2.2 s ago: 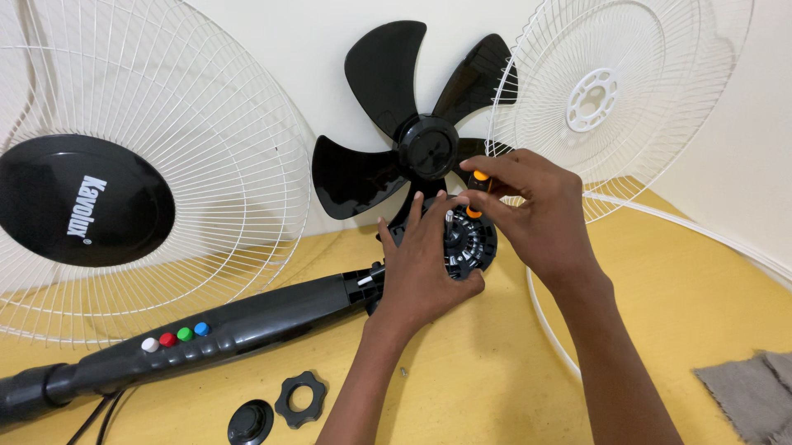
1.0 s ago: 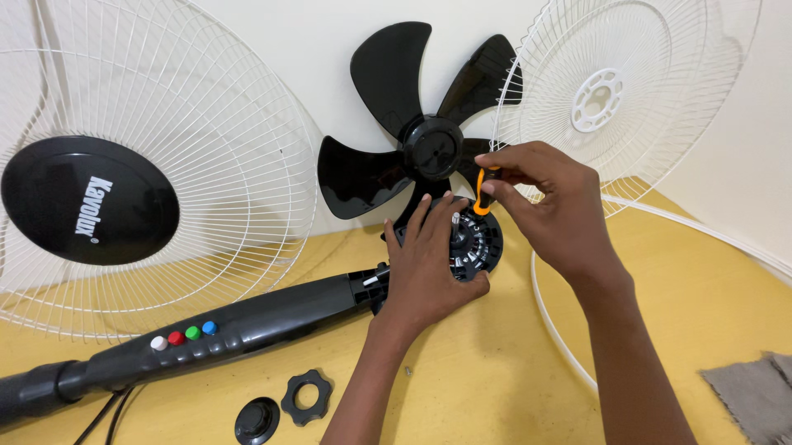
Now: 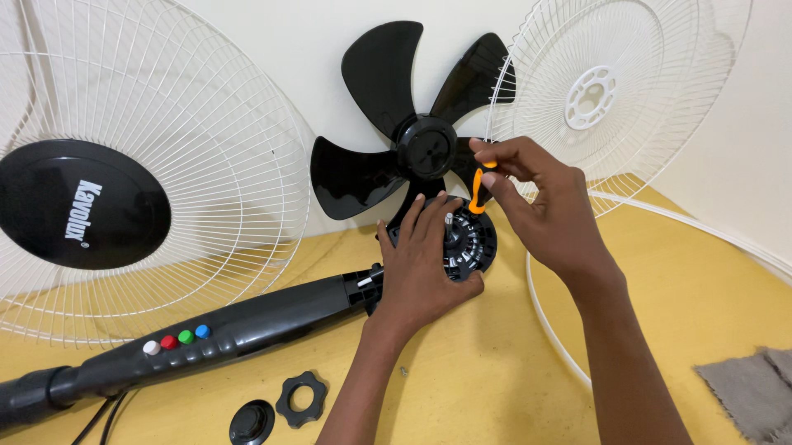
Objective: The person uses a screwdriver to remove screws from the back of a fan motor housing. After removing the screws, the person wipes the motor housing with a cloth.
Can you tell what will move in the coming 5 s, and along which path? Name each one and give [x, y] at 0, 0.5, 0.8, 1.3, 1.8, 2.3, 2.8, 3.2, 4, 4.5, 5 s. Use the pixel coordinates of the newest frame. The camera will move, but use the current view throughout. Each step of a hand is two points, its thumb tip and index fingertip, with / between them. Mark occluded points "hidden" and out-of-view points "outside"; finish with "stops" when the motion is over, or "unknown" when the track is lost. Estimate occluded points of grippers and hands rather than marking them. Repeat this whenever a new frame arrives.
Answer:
right hand: [483, 179]/[480, 158] [478, 182]/[477, 153] [479, 183]/[477, 159] [486, 179]/[491, 163] [469, 184]/[474, 152] [469, 182]/[469, 153] [460, 186]/[464, 152] [455, 189]/[461, 152] [482, 175]/[471, 150] [486, 178]/[481, 149] [484, 182]/[478, 148]

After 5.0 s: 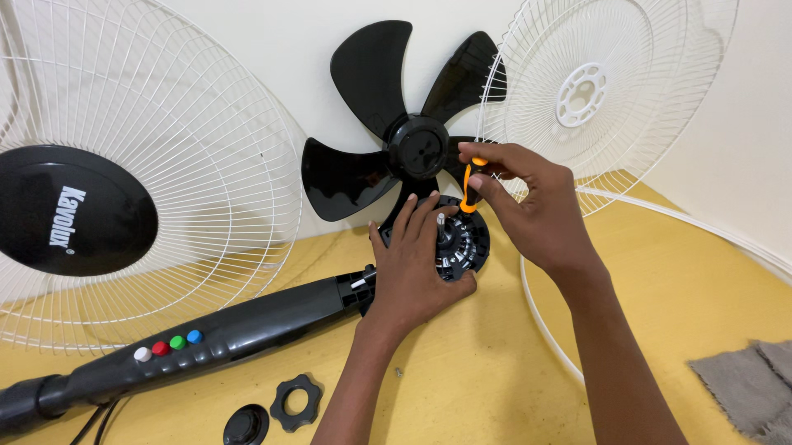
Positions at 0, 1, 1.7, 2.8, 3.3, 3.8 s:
left hand: [468, 280]/[450, 212] [466, 280]/[450, 213] [468, 277]/[450, 220] [467, 257]/[452, 222] stops

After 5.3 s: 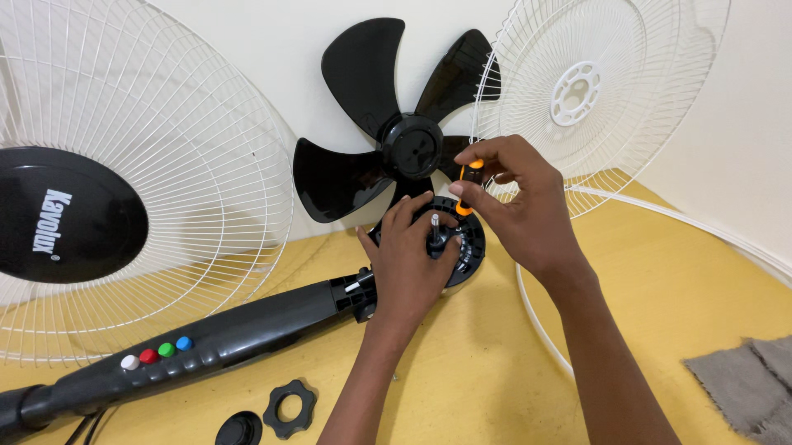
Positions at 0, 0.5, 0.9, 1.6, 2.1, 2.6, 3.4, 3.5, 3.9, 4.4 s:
orange and black screwdriver: [469, 189] [473, 185] [513, 183] [487, 188] [488, 187] [490, 186] [485, 188] [484, 187] hidden hidden
small silver screw: hidden hidden [459, 228] [454, 224] [452, 223] [450, 224] [448, 225] [448, 225] [454, 221] [392, 379]
left hand: [456, 244]/[451, 230] [455, 242]/[452, 232] [452, 242]/[451, 232] [456, 264]/[444, 218] [455, 261]/[446, 215] [455, 263]/[445, 214] [455, 262]/[445, 215] [456, 263]/[444, 215] [453, 264]/[445, 215] [439, 265]/[434, 221]
right hand: [454, 184]/[462, 160] [478, 173]/[464, 150] [512, 158]/[489, 144] [460, 230]/[472, 225] [457, 225]/[466, 223] [457, 225]/[470, 221] [453, 227]/[468, 224] [452, 225]/[467, 222] [453, 223]/[465, 218] [422, 392]/[426, 381]

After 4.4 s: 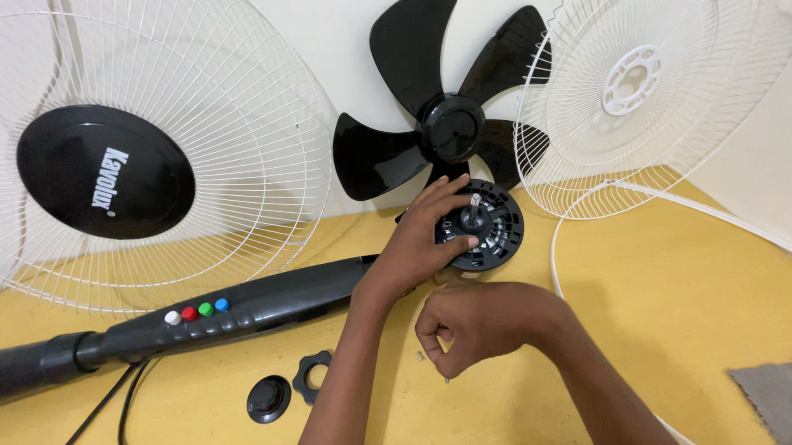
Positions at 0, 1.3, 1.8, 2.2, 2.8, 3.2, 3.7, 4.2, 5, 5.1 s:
orange and black screwdriver: hidden [525, 189] [503, 198] [505, 196] [501, 194] [502, 191] [502, 190] [502, 190] [483, 216] [489, 212]
left hand: [474, 248]/[472, 203] [465, 252]/[473, 201] [467, 252]/[474, 198] [465, 253]/[473, 199] [466, 252]/[472, 198] [466, 254]/[472, 198] [469, 254]/[473, 197] [468, 257]/[474, 200] [486, 281]/[477, 187] [486, 279]/[476, 183]
right hand: [450, 372]/[454, 362] [512, 186]/[514, 164] [489, 199]/[491, 180] [490, 199]/[492, 178] [484, 196]/[490, 175] [485, 194]/[489, 172] [484, 191]/[488, 168] [480, 191]/[486, 169] [485, 222]/[464, 196] [482, 221]/[473, 192]

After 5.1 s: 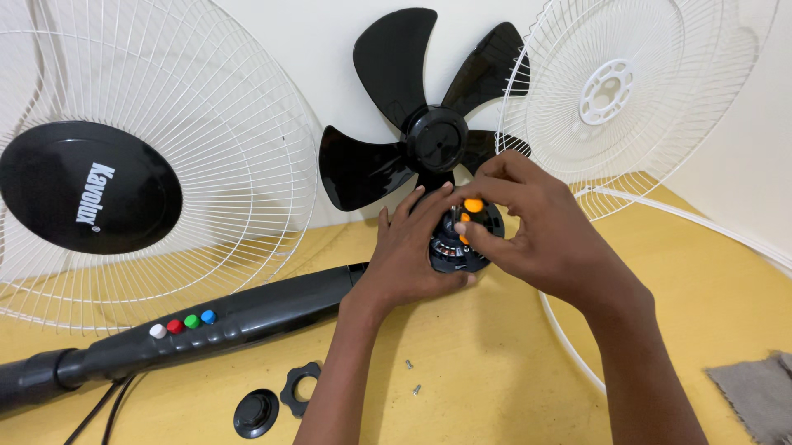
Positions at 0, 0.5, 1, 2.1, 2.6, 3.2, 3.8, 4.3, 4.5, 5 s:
orange and black screwdriver: [469, 222] [479, 215] [487, 210] [482, 216] [483, 206] [476, 206] [477, 210] [478, 206] [472, 206] [475, 201]
left hand: [471, 288]/[458, 195] [470, 288]/[455, 190] [465, 303]/[451, 195] [446, 289]/[425, 194] [447, 286]/[424, 193] [447, 282]/[428, 188] stops
right hand: [463, 232]/[454, 204] [479, 213]/[471, 195] [473, 202]/[469, 153] [482, 204]/[476, 186] [476, 195]/[485, 173] [479, 202]/[471, 178] [483, 198]/[474, 174] [474, 196]/[473, 178] [473, 198]/[470, 174] [478, 191]/[471, 164]

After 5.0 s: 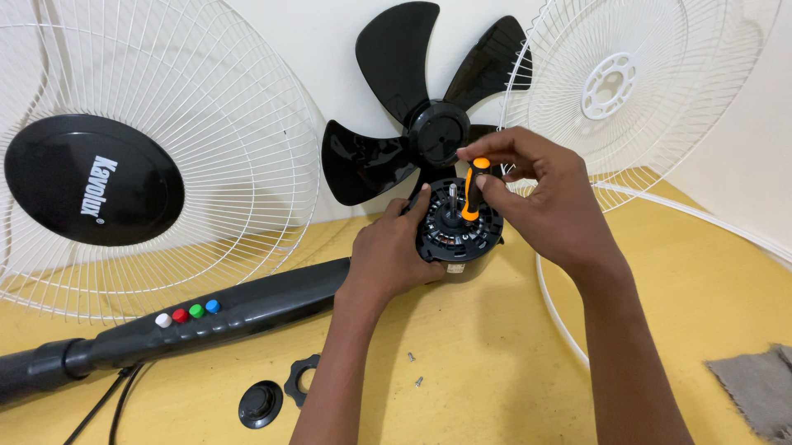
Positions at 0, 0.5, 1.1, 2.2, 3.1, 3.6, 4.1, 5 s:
orange and black screwdriver: [474, 192] [475, 190] [488, 174] hidden hidden [469, 177] [442, 194] [444, 196]
small silver screw: hidden hidden [469, 224] [464, 231] [421, 362] stops
left hand: [441, 275]/[424, 182] [445, 277]/[425, 184] [447, 276]/[424, 183] [441, 277]/[424, 186] [429, 273]/[429, 184] [433, 274]/[415, 187] [435, 278]/[420, 202] [432, 279]/[415, 198]
right hand: [477, 182]/[470, 155] [476, 179]/[472, 153] [489, 168]/[481, 144] [464, 236]/[472, 225] [418, 347]/[416, 337] [449, 166]/[452, 136] [418, 189]/[419, 156] [421, 191]/[420, 160]

